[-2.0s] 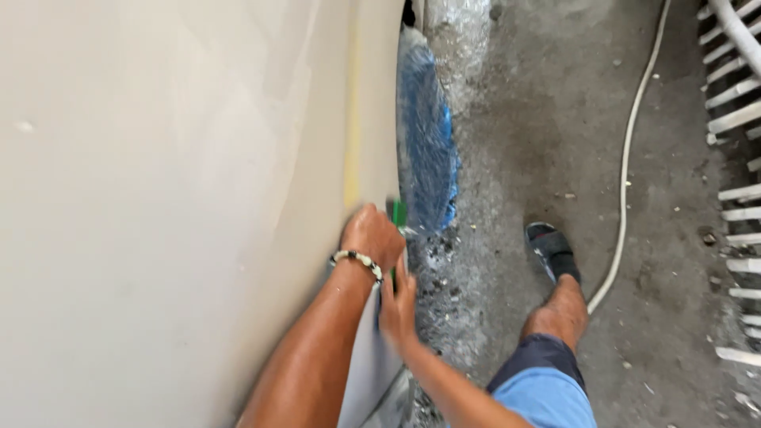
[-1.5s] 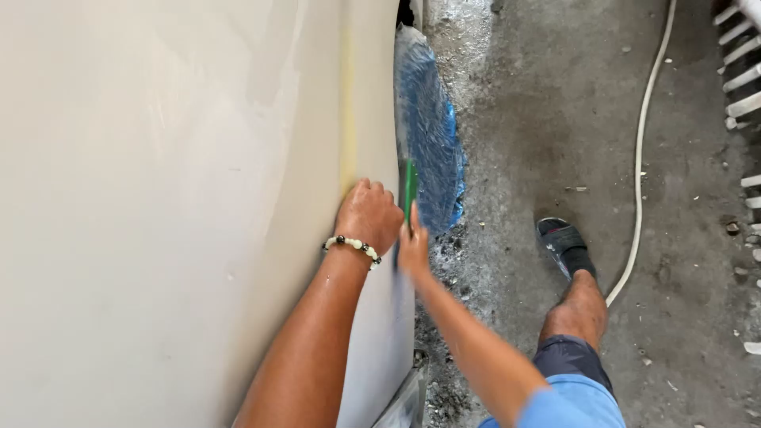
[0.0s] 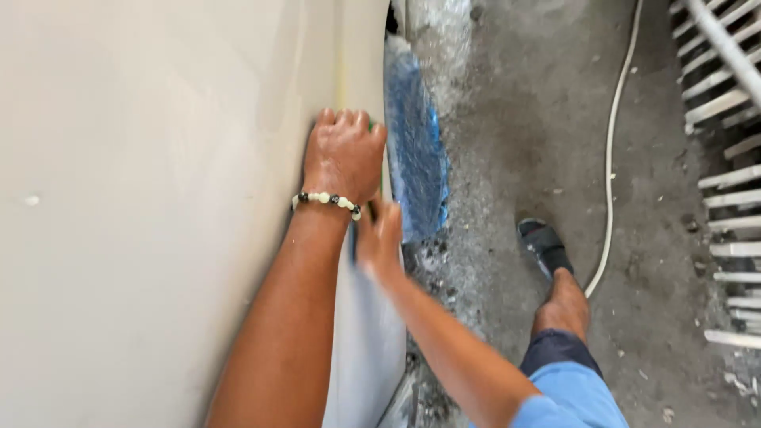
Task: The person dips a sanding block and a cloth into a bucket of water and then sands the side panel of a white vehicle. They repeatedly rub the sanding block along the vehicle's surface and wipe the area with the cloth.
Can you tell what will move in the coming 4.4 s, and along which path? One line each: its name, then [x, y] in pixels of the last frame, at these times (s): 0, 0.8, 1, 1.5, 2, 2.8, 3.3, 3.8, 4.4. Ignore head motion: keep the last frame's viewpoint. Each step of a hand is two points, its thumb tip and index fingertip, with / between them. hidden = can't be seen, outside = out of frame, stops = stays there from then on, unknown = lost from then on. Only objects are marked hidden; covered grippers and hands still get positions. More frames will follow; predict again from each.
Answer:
green sanding block: [367, 214] [373, 150] [354, 272] [365, 224] [372, 99] [377, 249] [379, 255] [385, 257] [386, 259]
yellow and gray cloth: hidden hidden hidden hidden hidden [321, 243] [336, 284] [341, 288] [341, 269]
left hand: [368, 153]/[368, 148] [367, 160]/[367, 138] [363, 146]/[364, 130] [363, 157]/[362, 155] [363, 165]/[362, 158] [365, 258]/[355, 233] [368, 291]/[358, 253] [372, 294]/[361, 253] [367, 274]/[354, 245]
right hand: [353, 213]/[370, 184] [373, 203]/[350, 197] [341, 266]/[354, 230] [348, 227]/[360, 198] [353, 158]/[375, 124] [362, 280]/[382, 244] [367, 269]/[385, 232] [370, 255]/[382, 214] [366, 267]/[379, 225]

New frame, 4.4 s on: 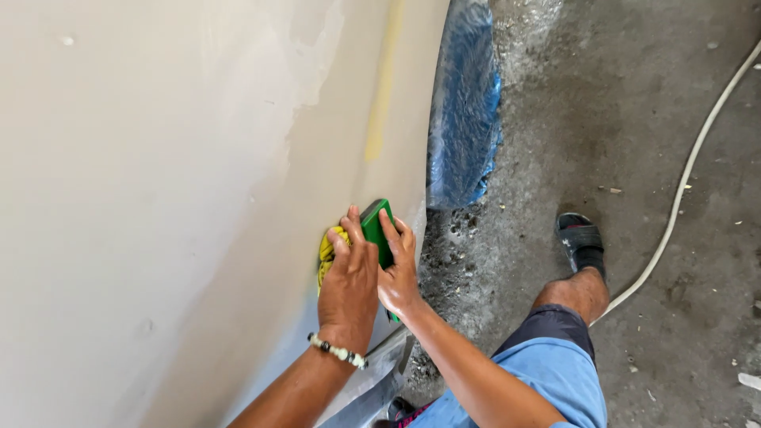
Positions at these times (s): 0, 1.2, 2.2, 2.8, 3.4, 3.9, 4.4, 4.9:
green sanding block: [383, 253] [386, 205] [373, 219] [362, 209] [372, 191] [369, 231] [374, 187] [367, 232]
yellow and gray cloth: [331, 256] [308, 285] [354, 316] [348, 311] [354, 326] [359, 322] [351, 331] [359, 322]
left hand: [358, 266]/[351, 233] [359, 318]/[348, 290] [371, 311]/[322, 265] [364, 308]/[314, 269] [372, 318]/[324, 281] [370, 320]/[327, 282] [366, 323]/[325, 285] [362, 319]/[328, 282]
right hand: [360, 256]/[383, 215] [362, 232]/[377, 193] [350, 247]/[356, 205] [344, 227]/[361, 179] [352, 197]/[373, 150] [353, 230]/[370, 183] [355, 196]/[376, 149] [352, 229]/[366, 183]

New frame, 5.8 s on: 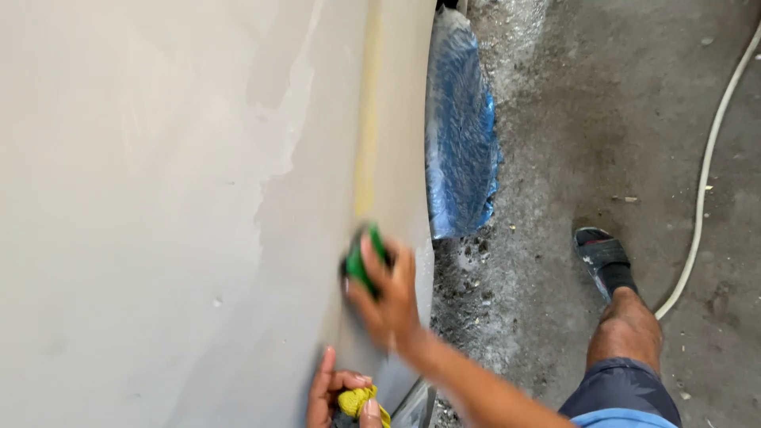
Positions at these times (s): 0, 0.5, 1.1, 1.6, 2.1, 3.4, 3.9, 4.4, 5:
green sanding block: [370, 271] [397, 302] [415, 352] [400, 312] [389, 238] [369, 282] [375, 259] [386, 219] [364, 282]
yellow and gray cloth: [356, 407] [372, 400] [363, 411] [363, 408] [383, 370] [369, 369] stops
left hand: [372, 399]/[332, 358] [390, 394]/[353, 343] [378, 403]/[345, 354] [380, 402]/[344, 357] [400, 364]/[375, 323] [378, 358]/[361, 323] [381, 362]/[366, 324] [378, 363]/[365, 326] [373, 365]/[360, 332]
right hand: [353, 293]/[367, 249] [382, 315]/[382, 237] [412, 378]/[358, 277] [402, 365]/[365, 291] [376, 218]/[395, 173] [357, 253]/[376, 210] [358, 219]/[374, 181] [362, 179]/[380, 142] [355, 252]/[363, 223]

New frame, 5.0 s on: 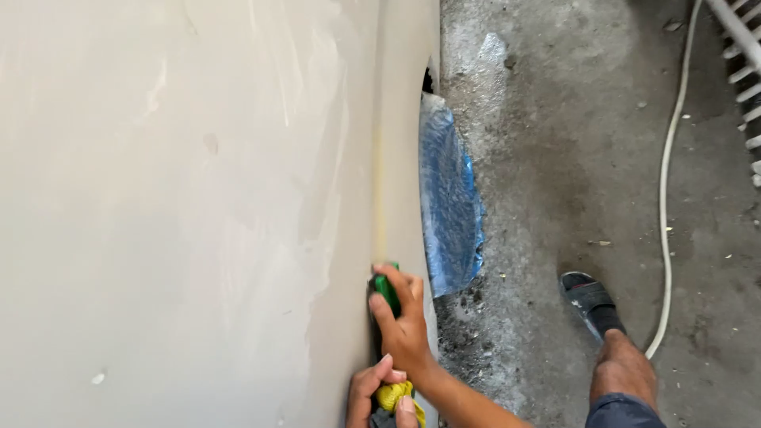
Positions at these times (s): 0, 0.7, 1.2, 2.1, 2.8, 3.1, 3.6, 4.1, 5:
green sanding block: [385, 316] [384, 315] [394, 308] [401, 236] [408, 252] [394, 321] [416, 265] [420, 271] [399, 306]
left hand: [398, 396]/[385, 363] [399, 399]/[384, 370] [397, 402]/[381, 371] [397, 404]/[380, 374] [401, 401]/[379, 369] [407, 399]/[383, 371] [405, 393]/[382, 362] [408, 391]/[388, 361] [405, 401]/[391, 379]
right hand: [376, 288]/[381, 262] [376, 267]/[384, 241] [380, 251]/[389, 228] [385, 194]/[396, 176] [394, 216]/[403, 201] [377, 273]/[383, 250] [409, 221]/[415, 207] [412, 240]/[418, 223] [398, 273]/[410, 246]

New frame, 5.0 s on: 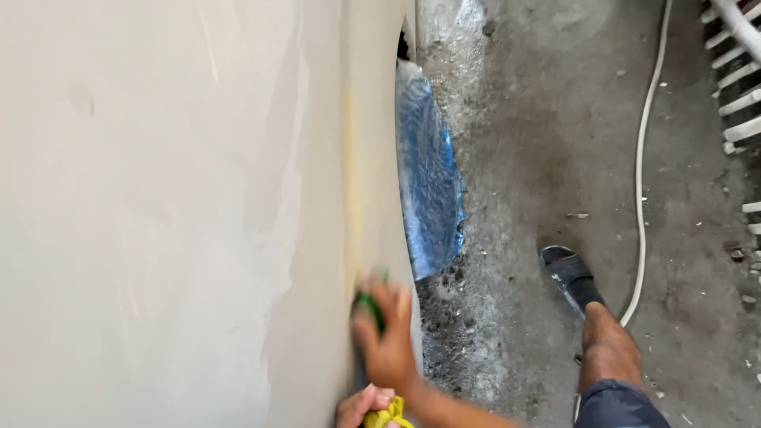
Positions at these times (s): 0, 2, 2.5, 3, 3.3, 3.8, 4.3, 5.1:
green sanding block: [370, 321] [390, 301] [393, 248] [390, 222] [393, 227] [384, 203] [379, 279] [385, 267]
yellow and gray cloth: [384, 416] hidden [388, 403] [395, 403] [400, 404] [392, 389] stops
right hand: [369, 286]/[381, 256] [377, 249]/[385, 229] [382, 200]/[391, 176] [375, 179]/[387, 154] [377, 170]/[387, 146] [365, 161]/[375, 134] [371, 218]/[382, 173] [375, 196]/[386, 163]

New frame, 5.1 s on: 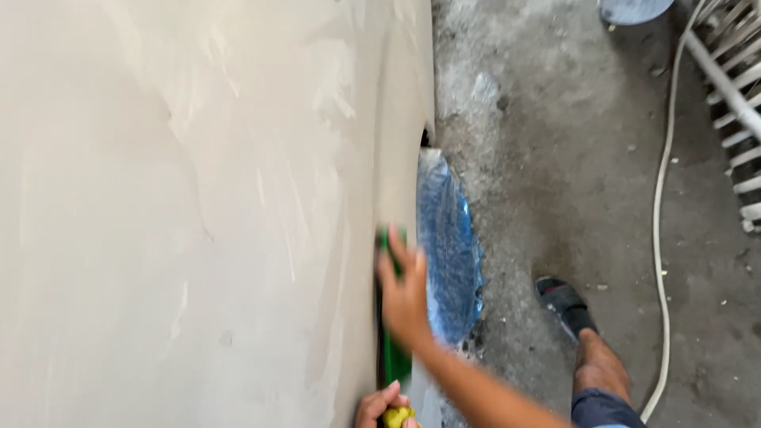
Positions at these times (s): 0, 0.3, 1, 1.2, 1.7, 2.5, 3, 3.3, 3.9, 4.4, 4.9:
green sanding block: [392, 308] [403, 228] [408, 271] [403, 313] [401, 336] [404, 336] [423, 312] [412, 324] [418, 227] [403, 312] [409, 318]
yellow and gray cloth: [397, 417] [399, 417] [402, 417] [404, 408] [415, 420] [412, 401] [431, 411] [434, 400] [437, 407] [430, 406] hidden
right hand: [384, 247]/[394, 220] [389, 206]/[399, 182] [397, 229]/[405, 205] [393, 261]/[401, 233] [395, 312]/[402, 280] [405, 300]/[411, 273] [415, 274]/[418, 250] [409, 296]/[415, 266] [406, 207]/[412, 183] [396, 251]/[401, 223] [402, 282]/[406, 255]

